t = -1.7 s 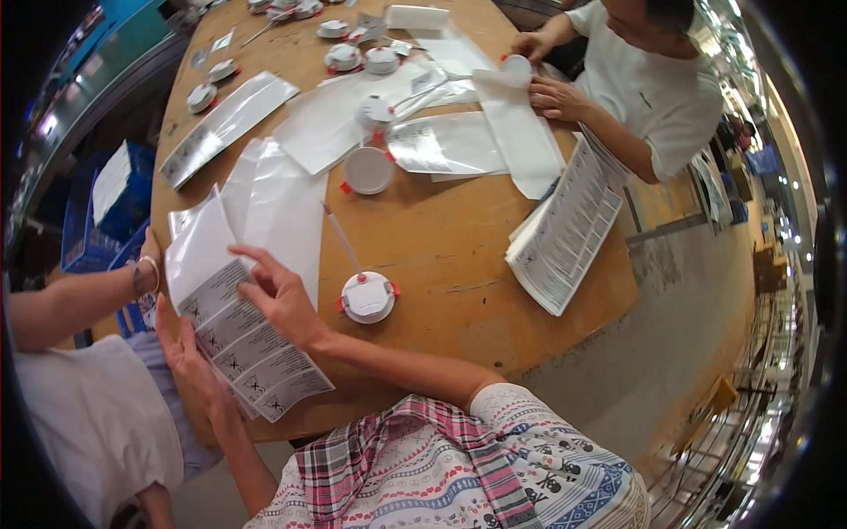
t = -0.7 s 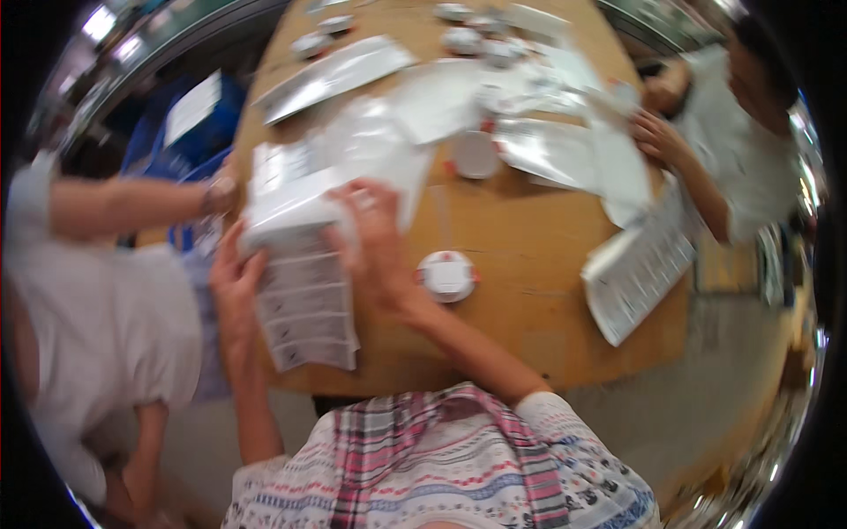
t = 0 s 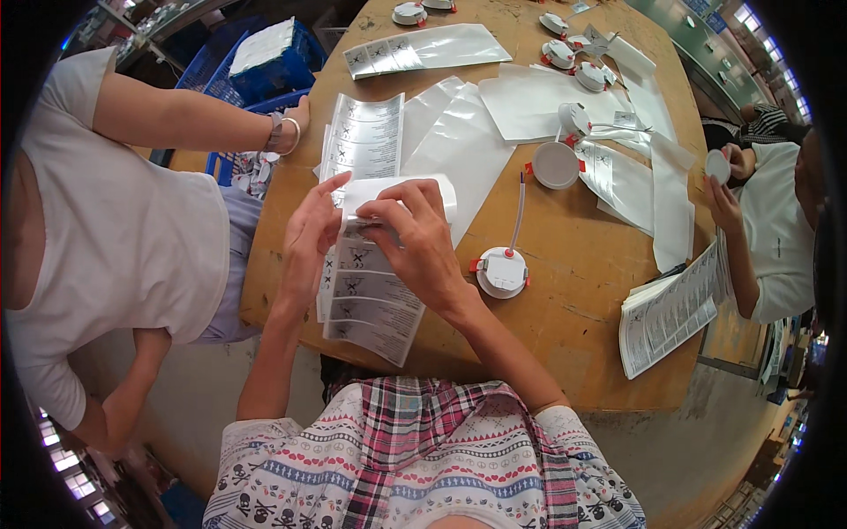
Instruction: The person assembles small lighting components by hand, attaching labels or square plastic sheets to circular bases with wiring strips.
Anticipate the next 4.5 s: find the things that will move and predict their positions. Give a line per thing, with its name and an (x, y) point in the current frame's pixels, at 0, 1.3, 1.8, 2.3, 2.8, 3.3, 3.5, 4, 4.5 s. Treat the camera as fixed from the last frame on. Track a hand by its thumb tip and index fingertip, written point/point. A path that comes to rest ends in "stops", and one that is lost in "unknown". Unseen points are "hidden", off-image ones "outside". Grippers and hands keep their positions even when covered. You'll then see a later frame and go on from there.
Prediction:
label sheet with white backing: (377, 258) (387, 260) (385, 259) (376, 255) (366, 247) (350, 231) stops
silver printed label: hidden hidden hidden hidden hidden (435, 291) (460, 282) (452, 282) (454, 276)
left hand: (338, 209)/(345, 177) (354, 218)/(353, 176) (353, 210)/(353, 178) (344, 200)/(347, 172) (348, 189)/(352, 164) (341, 170)/(336, 149) (351, 168)/(349, 149) (434, 257)/(438, 256) (442, 264)/(448, 260)
right hand: (374, 234)/(369, 213) (377, 234)/(385, 225) (376, 233)/(381, 220) (368, 233)/(366, 219) (376, 239)/(376, 232) (465, 343)/(471, 334) (484, 341)/(490, 328) (473, 329)/(477, 318) (463, 295)/(471, 237)

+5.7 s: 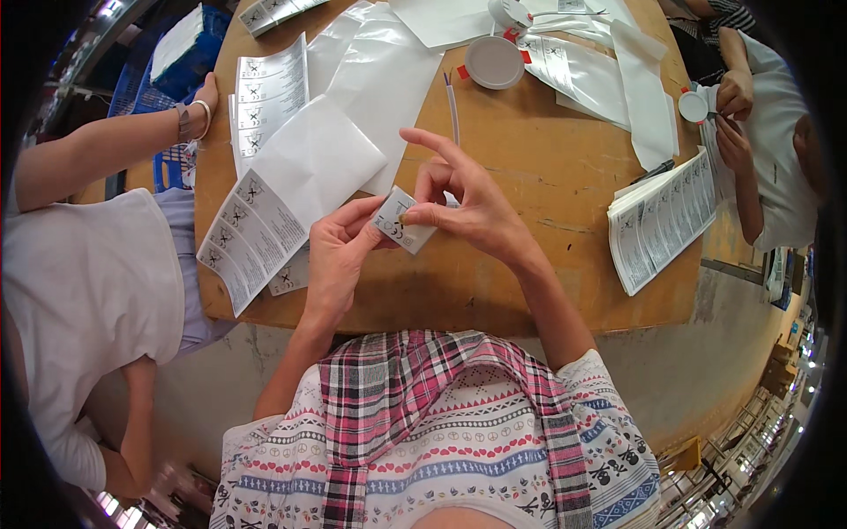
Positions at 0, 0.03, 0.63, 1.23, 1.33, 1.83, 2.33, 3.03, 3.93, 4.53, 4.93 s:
right hand: (405, 220)/(406, 136) (405, 220)/(406, 137) (404, 222)/(403, 141) (402, 227)/(400, 145) (402, 228)/(400, 145) (402, 228)/(401, 148) (403, 228)/(402, 148) (403, 234)/(392, 174) (416, 250)/(412, 221) (416, 237)/(404, 147) (424, 240)/(397, 168)

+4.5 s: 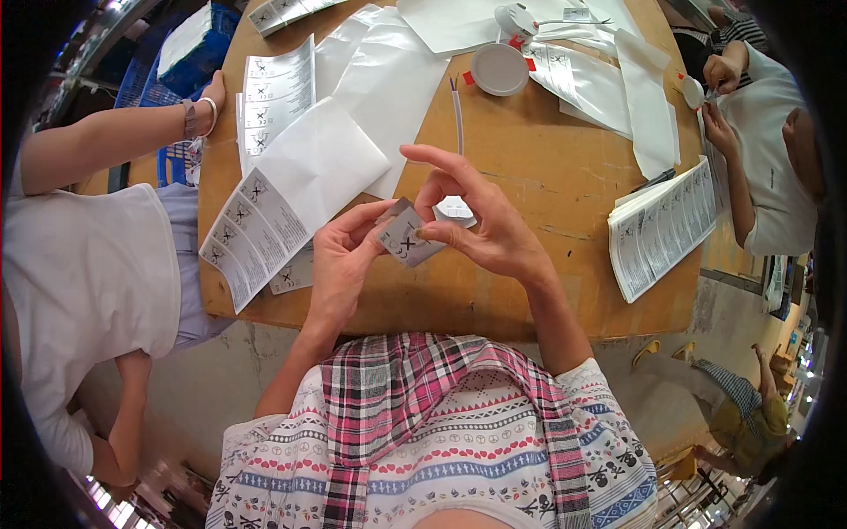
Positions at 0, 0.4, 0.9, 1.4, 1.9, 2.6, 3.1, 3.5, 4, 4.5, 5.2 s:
right hand: (419, 239)/(409, 150) (427, 242)/(402, 170) (424, 224)/(410, 154) (420, 218)/(424, 135) stops

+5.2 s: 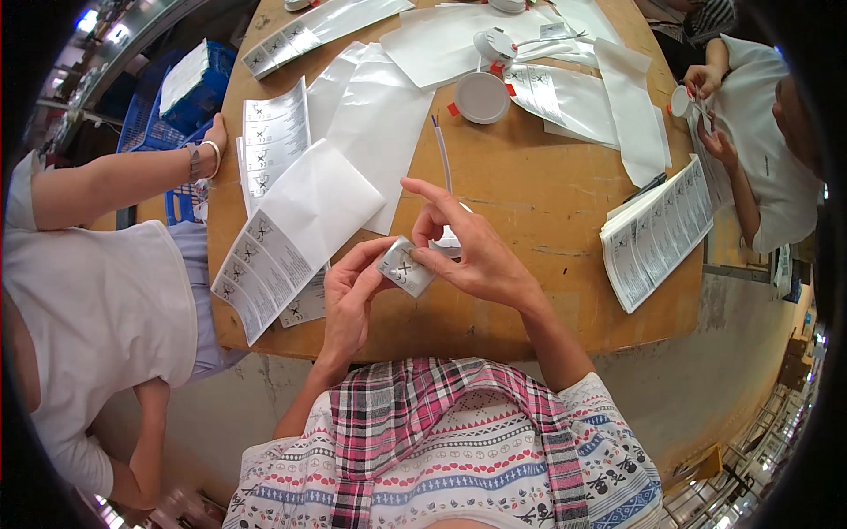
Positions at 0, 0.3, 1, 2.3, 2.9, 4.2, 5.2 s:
silver printed label: (406, 267) (409, 268) (406, 270) (417, 255) (380, 98) (431, 146) (424, 170)
left hand: (379, 263)/(396, 241) (382, 266)/(398, 240) (360, 253)/(390, 239) (389, 227)/(394, 233) (353, 107)/(362, 108) (400, 136)/(406, 139) (393, 161)/(402, 164)
right hand: (419, 257)/(408, 184) (421, 255)/(408, 187) (417, 257)/(402, 187) (428, 218)/(414, 176) (438, 170)/(432, 167) (438, 188)/(437, 191) (449, 190)/(446, 191)

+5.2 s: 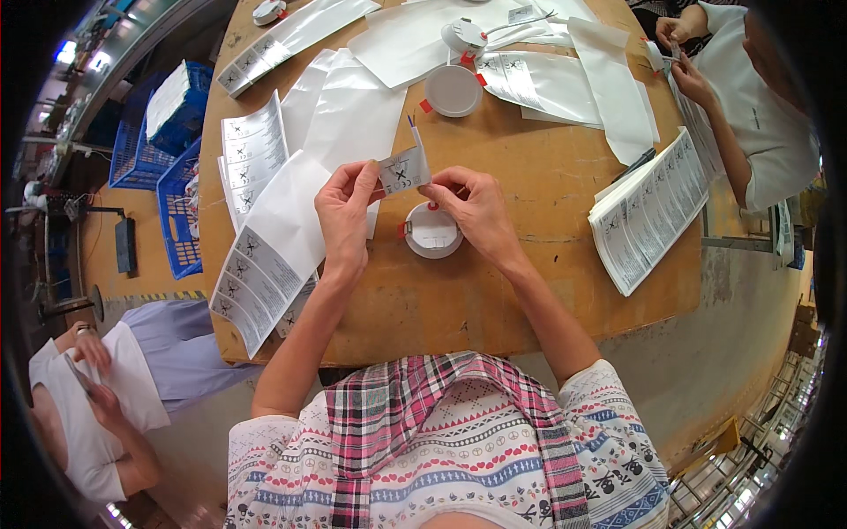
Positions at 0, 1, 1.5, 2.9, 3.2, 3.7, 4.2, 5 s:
left hand: (370, 165)/(380, 167) (366, 160)/(385, 165) (389, 172)/(393, 163) (408, 182)/(396, 163) (402, 181)/(405, 170) (399, 182)/(409, 173) (391, 182)/(404, 170) (397, 178)/(401, 178)
right hand: (429, 188)/(427, 189) (430, 187)/(431, 191) (432, 189)/(432, 190) (400, 157)/(402, 146) (397, 155)/(400, 144) stops

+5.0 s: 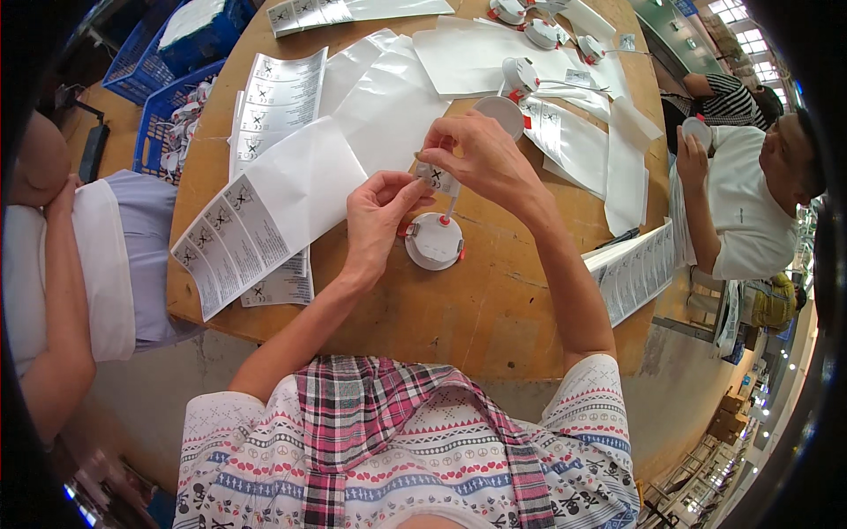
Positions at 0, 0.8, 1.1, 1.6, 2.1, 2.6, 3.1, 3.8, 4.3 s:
silver printed label: (435, 176) (435, 176) (430, 175) (424, 172) (424, 170) (428, 169) (426, 172) (424, 171) (413, 170)
left hand: (419, 182)/(419, 182) (419, 166)/(425, 165) (411, 164)/(421, 166) (405, 163)/(414, 166) (403, 161)/(412, 163) (407, 163)/(415, 163) (406, 164)/(415, 165) (405, 163)/(417, 166) (396, 163)/(407, 167)
right hand: (427, 156)/(435, 152) (460, 146)/(459, 140) (459, 144)/(456, 148) (436, 199)/(461, 149) (445, 200)/(463, 167) (450, 197)/(470, 177) (450, 198)/(464, 178) (452, 138)/(447, 140) (431, 184)/(447, 155)

